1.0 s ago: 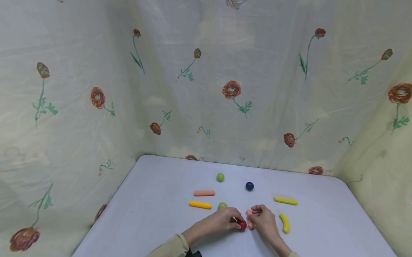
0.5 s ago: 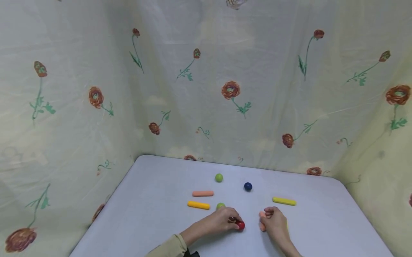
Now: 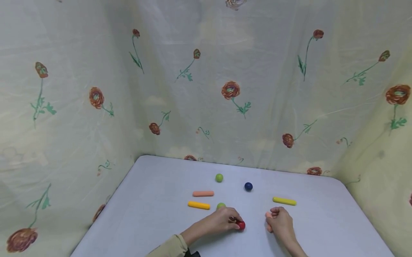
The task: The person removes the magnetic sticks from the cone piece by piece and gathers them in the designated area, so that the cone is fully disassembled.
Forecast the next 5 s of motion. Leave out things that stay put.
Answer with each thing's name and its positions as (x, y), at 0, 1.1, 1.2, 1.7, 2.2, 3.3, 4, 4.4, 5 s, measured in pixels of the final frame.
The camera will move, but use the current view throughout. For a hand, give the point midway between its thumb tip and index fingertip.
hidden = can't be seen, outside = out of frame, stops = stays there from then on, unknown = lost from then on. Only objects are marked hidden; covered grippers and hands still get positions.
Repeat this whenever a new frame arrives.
red magnetic ball: (241, 226) (241, 224) (242, 223) (259, 192) (259, 189) stops
curved pink magnetic stick: hidden (231, 225) (231, 225) (232, 225) (231, 225) (229, 222) (239, 219) (240, 219) (249, 219)
green magnetic ball: (221, 207) (221, 207) (221, 207) (221, 207) (221, 207) (222, 210) (229, 223) stops
left hand: (243, 219) (236, 218) (236, 218) (236, 218) (235, 218) (225, 205) (232, 216) stops
right hand: (270, 209) (241, 217) (243, 215) (260, 188) (260, 184) (237, 218) (246, 203) (244, 208) (252, 208)

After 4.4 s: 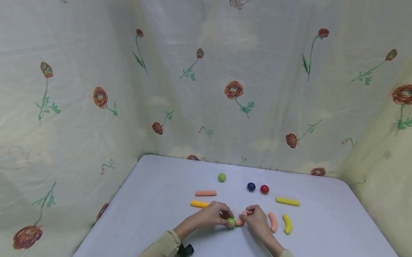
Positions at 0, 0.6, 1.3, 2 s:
curved pink magnetic stick: (243, 219) (252, 220) (259, 222) (259, 222)
green magnetic ball: (231, 223) (231, 223) (235, 207) (244, 184)
left hand: (235, 216) (235, 217) (239, 202) (245, 179)
right hand: (246, 208) (255, 208) (261, 210) (261, 209)

